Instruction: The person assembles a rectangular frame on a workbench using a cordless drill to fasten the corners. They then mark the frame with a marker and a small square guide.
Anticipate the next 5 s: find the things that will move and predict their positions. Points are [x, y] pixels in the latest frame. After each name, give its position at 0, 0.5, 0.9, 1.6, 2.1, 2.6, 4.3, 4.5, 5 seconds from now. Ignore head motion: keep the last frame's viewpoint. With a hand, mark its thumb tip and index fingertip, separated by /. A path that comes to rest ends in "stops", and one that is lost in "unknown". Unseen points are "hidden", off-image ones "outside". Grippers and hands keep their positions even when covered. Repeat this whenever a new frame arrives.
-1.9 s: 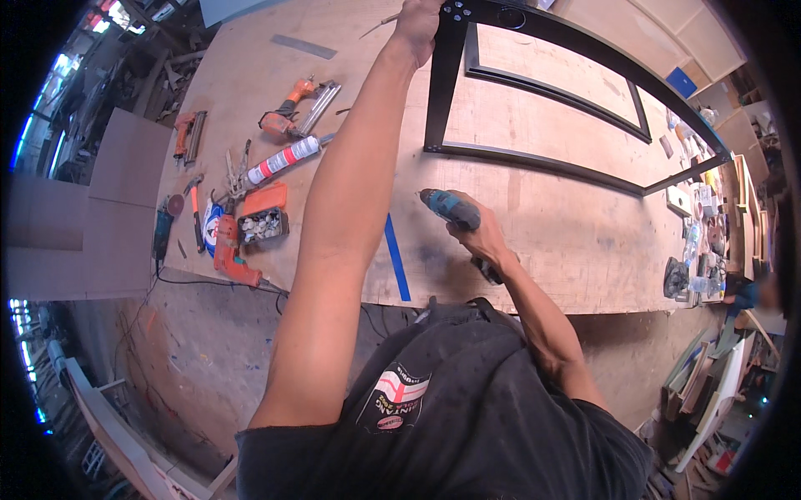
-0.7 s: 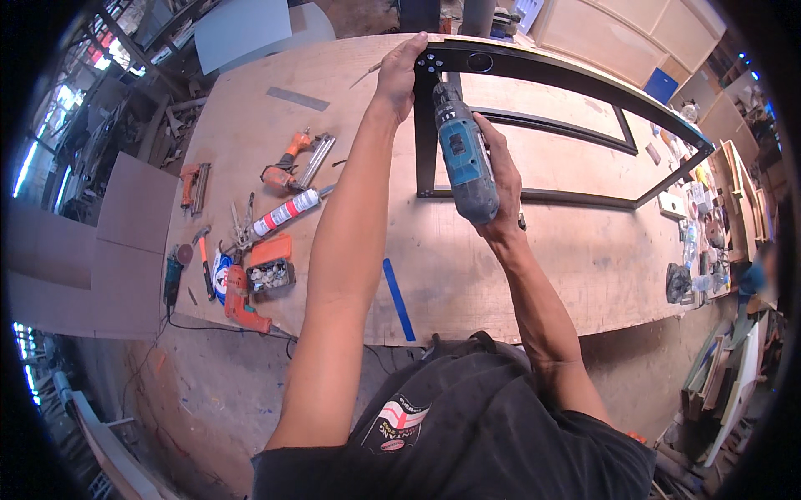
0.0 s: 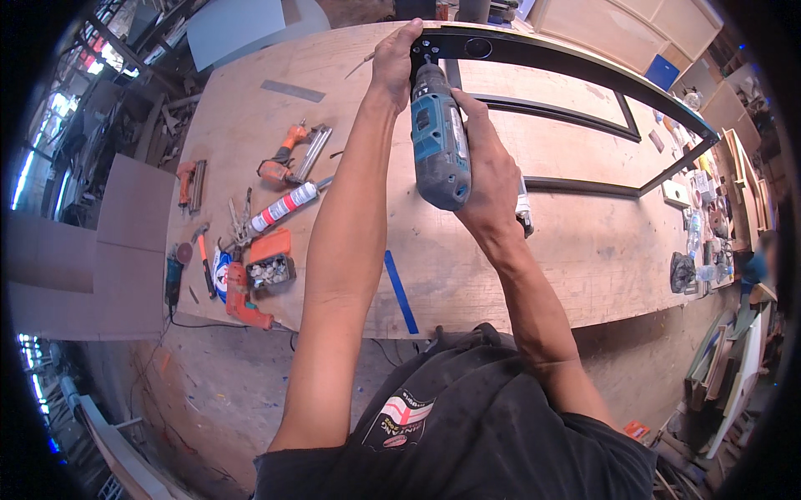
teal cordless drill: [442, 147] [442, 151] [456, 223] [430, 303] stops
large black metal frame: [541, 184] [544, 184] [537, 185] [538, 187] [569, 190] [573, 189] [543, 153] [539, 155] [545, 148]
long black metal rail: [595, 71] [597, 70] [592, 70] [597, 74] [595, 112] [587, 272] [566, 270] [577, 260] [592, 232]
left hand: [418, 21]/[438, 30] [418, 19]/[437, 29] [413, 19]/[431, 28] [416, 16]/[441, 27] [393, 65]/[414, 76] [345, 233]/[377, 221] [439, 216]/[457, 206] [466, 263]/[455, 245] [450, 309]/[451, 286]
right hand: [443, 152]/[458, 92] [442, 159]/[461, 97] [451, 222]/[457, 166] [429, 300]/[402, 292] [674, 174]/[648, 168] [671, 249]/[669, 250] [650, 248]/[644, 250] [663, 239]/[654, 243] [675, 221]/[664, 226]

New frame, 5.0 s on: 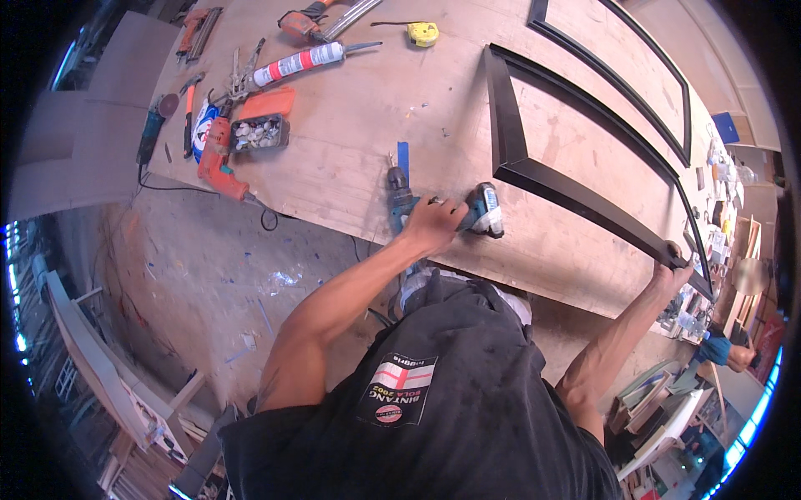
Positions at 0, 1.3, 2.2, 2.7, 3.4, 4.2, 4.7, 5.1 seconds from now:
teal cordless drill: [434, 215] [359, 154] stops
large black metal frame: [603, 115] [569, 111] [605, 129] [602, 128] [596, 121] [613, 133] [589, 109] [589, 109]
long black metal rail: [613, 217] [576, 277] [588, 282] [583, 286] [572, 281] [560, 290] [578, 296] [569, 288]
white L-shaped corner connector: hidden hidden hidden hidden hidden [434, 238] [429, 234] [401, 223]
left hand: [449, 231]/[459, 206] [390, 169]/[387, 128] [628, 273]/[640, 272] [637, 268]/[639, 268] [457, 183]/[440, 137] [464, 175]/[450, 137] [432, 238]/[407, 212] [407, 220]/[380, 215]
right hand: [692, 258]/[681, 257] [590, 279]/[569, 284] [585, 292]/[597, 277] [582, 298]/[593, 282] [500, 278]/[510, 246] [453, 268]/[453, 243] [627, 306]/[635, 313] [630, 291]/[634, 300]

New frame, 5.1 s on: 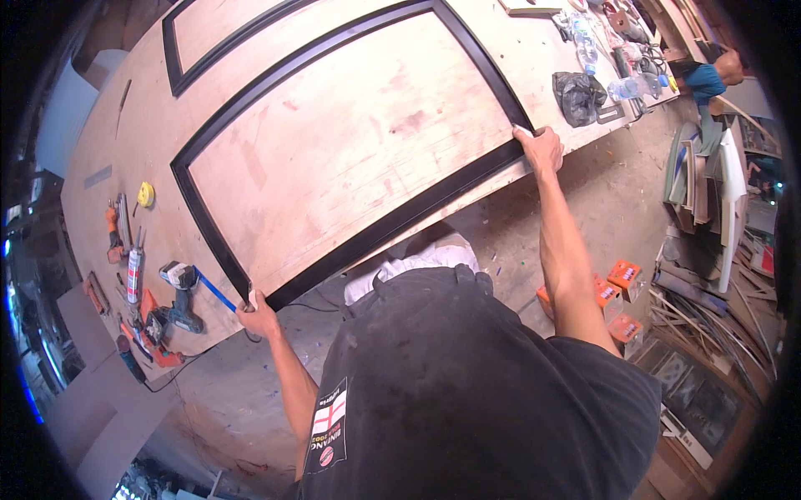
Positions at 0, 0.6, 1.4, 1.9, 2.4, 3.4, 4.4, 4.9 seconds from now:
long black metal rail: [398, 221] [392, 214] [399, 228] [404, 230] [419, 226] [394, 232] [394, 232] [377, 238]
white L-shaped corner connector: [523, 131] [518, 127] [530, 135] [544, 152] [547, 152] [555, 124] [424, 115] [424, 115]
white L-shaped corner connector: [253, 297] [246, 289] [243, 300] [247, 316] [253, 311] [253, 311] [253, 311] [246, 313]
left hand: [257, 291]/[243, 303] [247, 279]/[239, 294] [249, 292]/[233, 299] [253, 304]/[241, 312] [413, 219]/[391, 189] [551, 133]/[528, 116] [283, 313]/[258, 322] [247, 319]/[243, 313]
right hand: [516, 132]/[538, 134] [511, 130]/[531, 134] [523, 143]/[535, 139] [537, 157]/[547, 146] [542, 157]/[556, 146] [561, 131]/[556, 114] [414, 149]/[419, 118] [350, 257]/[335, 250]

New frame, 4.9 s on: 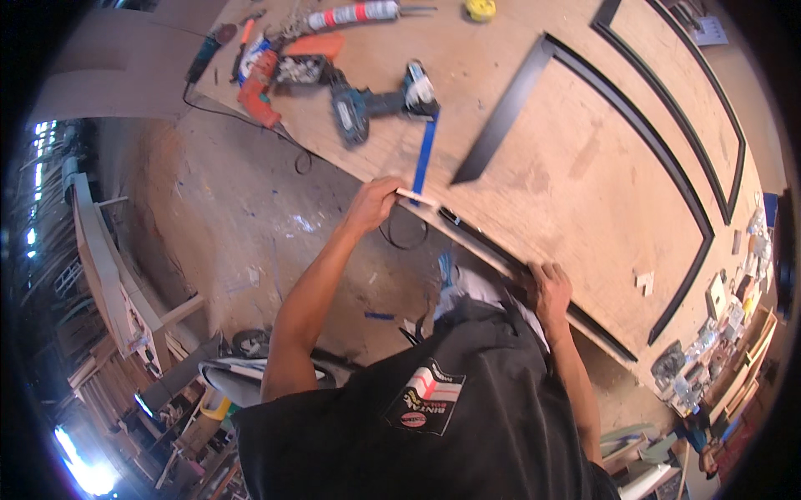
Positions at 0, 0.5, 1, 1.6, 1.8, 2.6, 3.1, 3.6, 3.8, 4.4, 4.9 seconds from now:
long black metal rail: [538, 282] [547, 287] [546, 292] [559, 302] [564, 307] [605, 334] [605, 334] [605, 334] [605, 334] [610, 335] [599, 325]
white L-shaped corner connector: [417, 197] [413, 177] stops
white-barrelled marker: hidden hidden hidden hidden hidden [696, 315] [648, 374] [633, 392] [637, 415] [620, 366] [620, 366]
black marker cap: hidden hidden hidden hidden hidden hidden [647, 362] [620, 367] [627, 306] stops
left hand: [397, 194]/[404, 187] [400, 150]/[386, 135] [465, 152]/[458, 120] [483, 184]/[485, 169] [500, 188]/[510, 178] [620, 334]/[639, 322] [639, 370]/[649, 360] [618, 369]/[617, 364] [624, 310]/[626, 306] [600, 334]/[610, 318] [587, 325]/[596, 315]
right hand: [531, 280]/[532, 264] [535, 281]/[535, 263] [569, 323]/[577, 316] [563, 320]/[572, 320] [570, 329]/[578, 328] [693, 312]/[698, 319] [647, 367]/[643, 360] [635, 381]/[629, 380] [643, 407]/[642, 401] [628, 358]/[623, 354] [627, 356]/[622, 353]

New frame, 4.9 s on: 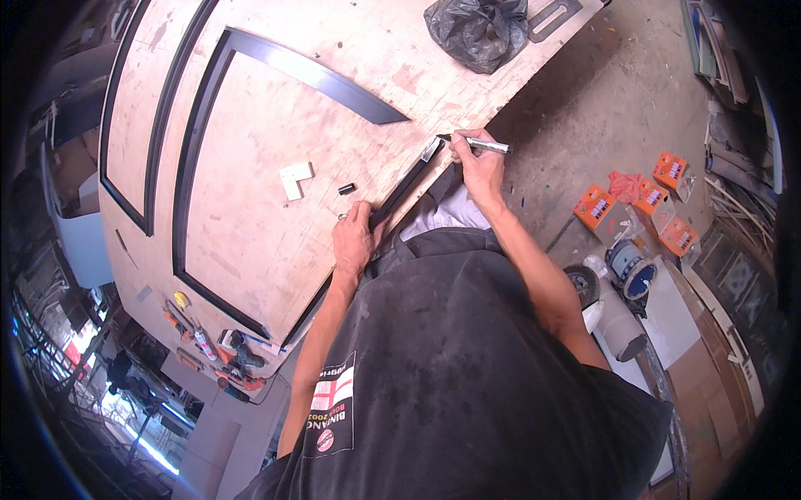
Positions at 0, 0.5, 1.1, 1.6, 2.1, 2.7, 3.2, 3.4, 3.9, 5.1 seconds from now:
right hand: [455, 135]/[456, 137] [455, 136]/[455, 138] [451, 140]/[452, 142] [454, 140]/[453, 143] [454, 136]/[455, 139] [450, 141]/[450, 146] [451, 139]/[452, 145] [451, 138]/[452, 145] [446, 146]/[448, 152] [445, 149]/[447, 157]

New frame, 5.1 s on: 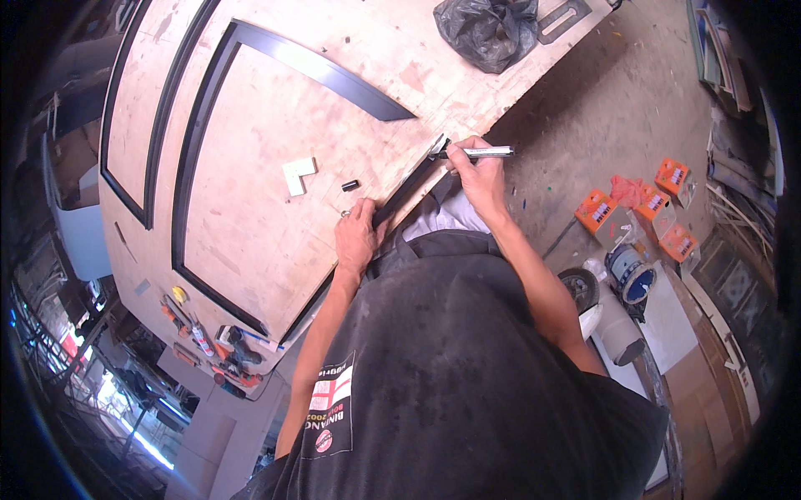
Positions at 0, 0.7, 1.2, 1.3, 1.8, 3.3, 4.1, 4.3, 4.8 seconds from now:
right hand: [451, 148]/[453, 157] [454, 155]/[456, 162] [458, 147]/[460, 155] [458, 145]/[461, 153] [464, 139]/[465, 145] [465, 133]/[468, 143] [464, 131]/[465, 138] [465, 133]/[467, 141] [469, 138]/[470, 146]

